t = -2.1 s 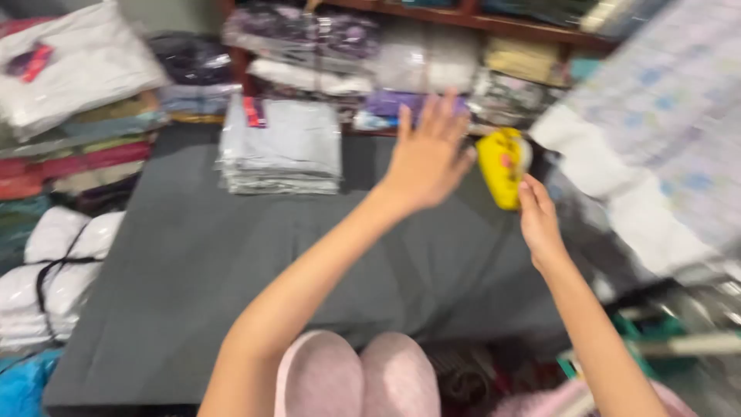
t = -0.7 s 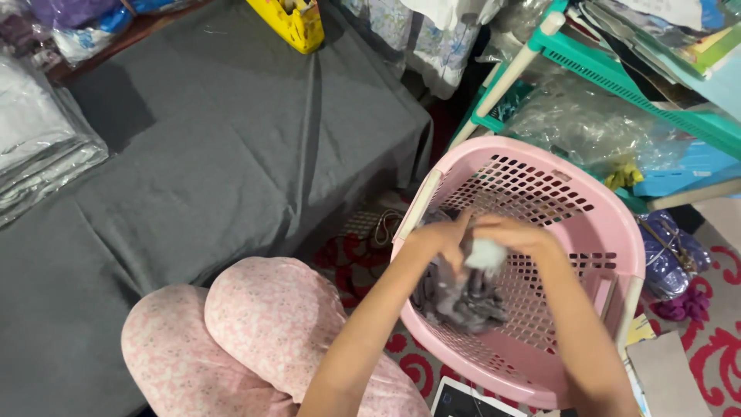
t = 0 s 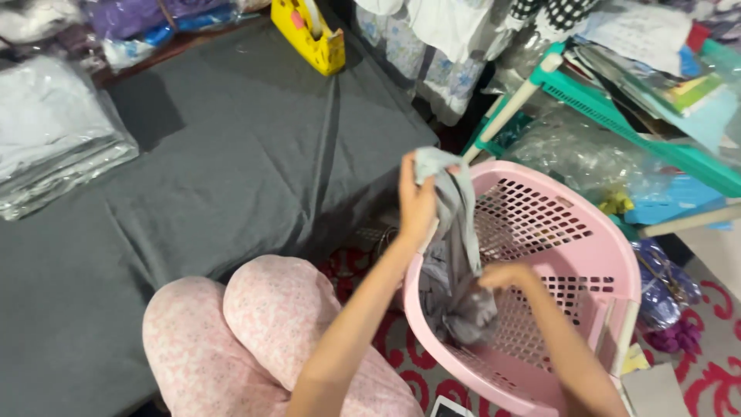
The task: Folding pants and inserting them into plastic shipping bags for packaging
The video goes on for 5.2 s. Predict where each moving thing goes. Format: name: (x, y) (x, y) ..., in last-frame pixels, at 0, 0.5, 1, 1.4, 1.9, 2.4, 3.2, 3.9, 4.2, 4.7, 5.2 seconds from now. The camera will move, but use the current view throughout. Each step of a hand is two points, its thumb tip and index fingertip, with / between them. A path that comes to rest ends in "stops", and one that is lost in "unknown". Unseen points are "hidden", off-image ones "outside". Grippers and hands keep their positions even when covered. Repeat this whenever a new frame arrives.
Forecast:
light gray pants: (456, 214) (381, 120) (168, 225) (199, 230) (126, 261) (165, 254) (222, 231) (208, 264) (177, 224) (139, 229) (158, 280)
left hand: (434, 179)/(426, 150) (327, 173)/(325, 111) (9, 192)/(77, 165) (115, 193)/(146, 216) outside/(74, 187) (51, 210)/(69, 186) (174, 205)/(190, 217) (138, 183)/(115, 183) (58, 184)/(13, 167) outside outside
right hand: (480, 288)/(485, 283) outside (127, 182)/(129, 168) (175, 177)/(154, 177) (79, 259)/(134, 259) (151, 280)/(121, 217) (213, 157)/(218, 162) (171, 260)/(133, 191) (194, 255)/(199, 182) (303, 160)/(301, 151) (344, 224)/(377, 215)

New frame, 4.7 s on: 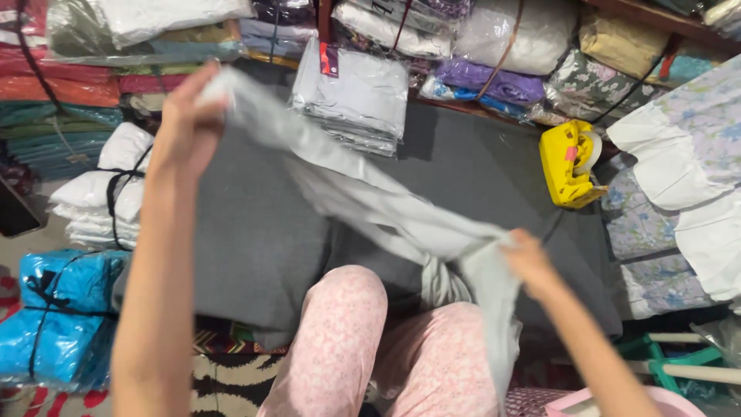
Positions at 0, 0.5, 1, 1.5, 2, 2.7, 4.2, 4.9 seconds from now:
light gray pants: (388, 208) (356, 246) (310, 212) (336, 208) (353, 221) (367, 221) (357, 226) (365, 231)
left hand: (222, 103)/(219, 65) (238, 141)/(219, 152) (180, 51)/(174, 34) (148, 76)/(142, 60) (186, 107)/(178, 105) (217, 122)/(197, 110) (149, 197)/(142, 189) (158, 235)/(165, 226)
right hand: (503, 249)/(504, 241) (504, 327)/(538, 345) (431, 276)/(438, 269) (613, 313)/(615, 299) (658, 291)/(660, 280) (644, 266)/(661, 259) (650, 301)/(648, 304) (657, 316)/(653, 315)

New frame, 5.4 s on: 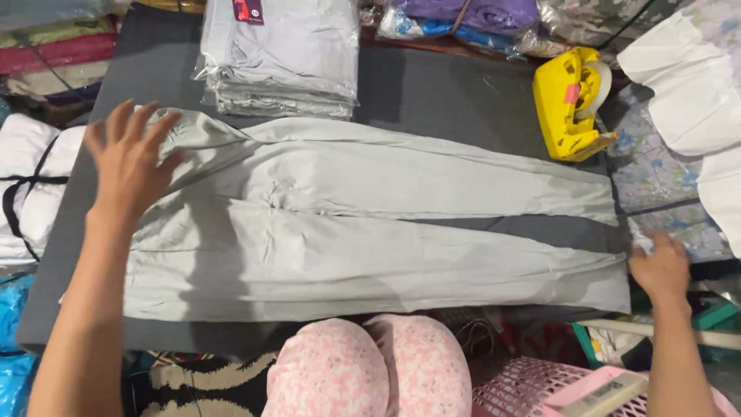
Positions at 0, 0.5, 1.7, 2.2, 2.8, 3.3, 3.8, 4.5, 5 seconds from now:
light gray pants: (353, 220) (351, 228) (343, 230) (343, 219) (330, 229) (319, 226) (337, 217) (353, 219) (373, 220)
left hand: (182, 153)/(176, 113) (136, 171)/(90, 181) (204, 130)/(191, 124) (194, 97)/(192, 101) (291, 245)/(289, 232) (294, 277)/(270, 281) (147, 191)/(102, 198) (329, 217)/(325, 203) (436, 148)/(437, 139)
right hand: (638, 249)/(649, 234) (626, 245)/(628, 229) (575, 212)/(574, 196) (595, 187)/(601, 187) (567, 257)/(584, 235) (597, 252)/(593, 242) (610, 238)/(619, 254) (611, 223)/(613, 216) (621, 208)/(615, 213)

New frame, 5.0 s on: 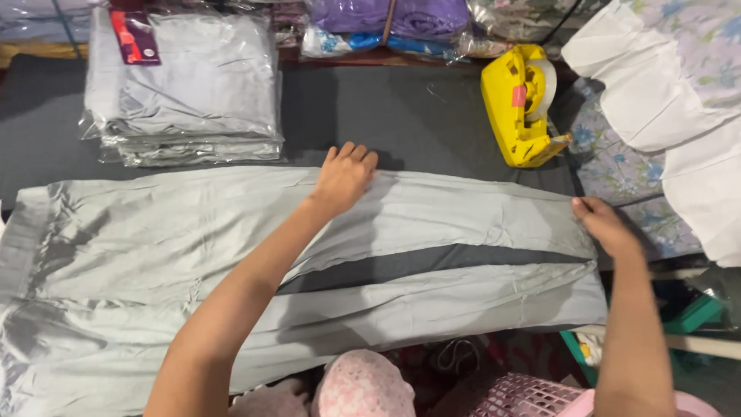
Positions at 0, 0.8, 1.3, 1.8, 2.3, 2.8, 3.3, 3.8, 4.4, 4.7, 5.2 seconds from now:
light gray pants: (318, 255) (306, 254) (309, 271) (294, 266) (298, 253) (276, 271) (263, 271) (298, 237) (311, 234) (322, 233) (297, 238)
left hand: (370, 172)/(369, 162) (375, 245)/(367, 234) (338, 251)/(346, 238) (119, 228)/(80, 199) (65, 320)/(52, 361) (21, 394)/outside outside (34, 201)/(20, 189) (51, 169)/(45, 166) (49, 218)/(14, 223) (25, 276)/(30, 292)
right hand: (574, 202)/(570, 208) (594, 215)/(587, 216) (618, 216)/(626, 211) (600, 208)/(621, 199) (588, 277)/(589, 284) (593, 286)/(589, 275) (630, 276)/(633, 275) (622, 198)/(622, 192) (635, 198)/(645, 186) (588, 212)/(604, 236) (599, 238)/(594, 242)

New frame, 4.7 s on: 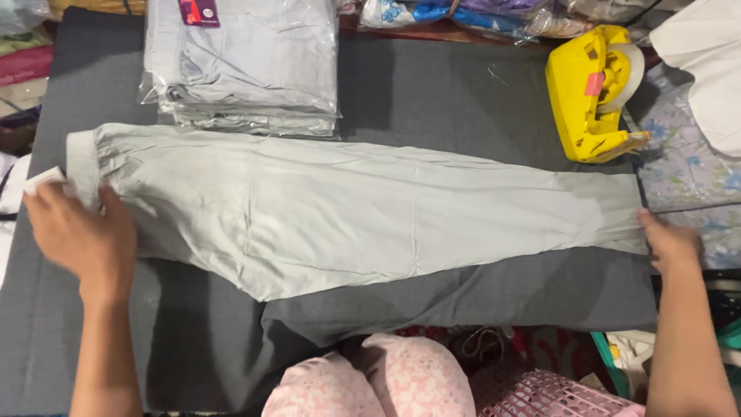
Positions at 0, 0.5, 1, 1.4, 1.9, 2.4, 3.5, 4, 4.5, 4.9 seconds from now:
light gray pants: (353, 214) (337, 221) (337, 218) (337, 221) (336, 277) (341, 279) (339, 281) (338, 275) (344, 256) (338, 249)
left hand: (101, 188)/(70, 191) (78, 245)/(82, 260) (64, 231)/(82, 232) (35, 248)/(47, 232) (36, 310)/(56, 296) (119, 198)/(67, 201) (125, 238)/(125, 202) (97, 179)/(88, 183) (145, 212)/(134, 180) (225, 362)/(240, 334)
right hand: (638, 212)/(652, 238) (645, 239)/(639, 243) (613, 221)/(628, 234) (667, 216)/(675, 216) (651, 258)/(649, 254) (650, 246)/(657, 256) (594, 245)/(595, 225) (643, 228)/(647, 213) (634, 221)/(673, 211) (639, 236)/(648, 244)

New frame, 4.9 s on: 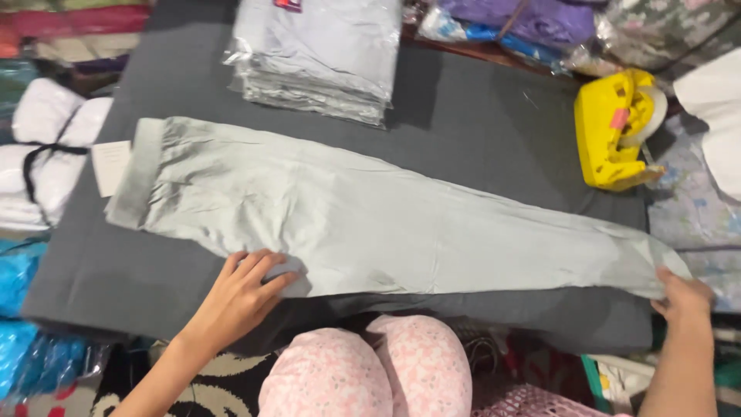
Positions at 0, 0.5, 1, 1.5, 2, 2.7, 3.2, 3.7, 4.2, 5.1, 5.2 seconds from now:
light gray pants: (376, 226) (380, 226) (383, 219) (347, 207) (335, 204) (337, 209) (284, 206) (287, 211) (273, 213) (334, 220) (345, 226)
left hand: (275, 295)/(293, 272) (283, 255)/(280, 242) (341, 239)/(346, 232) (460, 230)/(441, 214) (454, 229)/(462, 195) (410, 195)/(415, 199) (341, 203)/(347, 175) (303, 226)/(303, 191) (170, 187)/(125, 181) (342, 223)/(346, 204) (346, 221)/(363, 209)
right hand: (662, 264)/(671, 273) (674, 269)/(677, 267) (673, 220)/(700, 205) (469, 281)/(467, 260) (555, 234)/(574, 243) (536, 208)/(551, 205) (436, 214)/(434, 203) (428, 230)/(445, 228) (374, 242)/(370, 214) (379, 163)/(362, 167) (397, 179)/(401, 177)

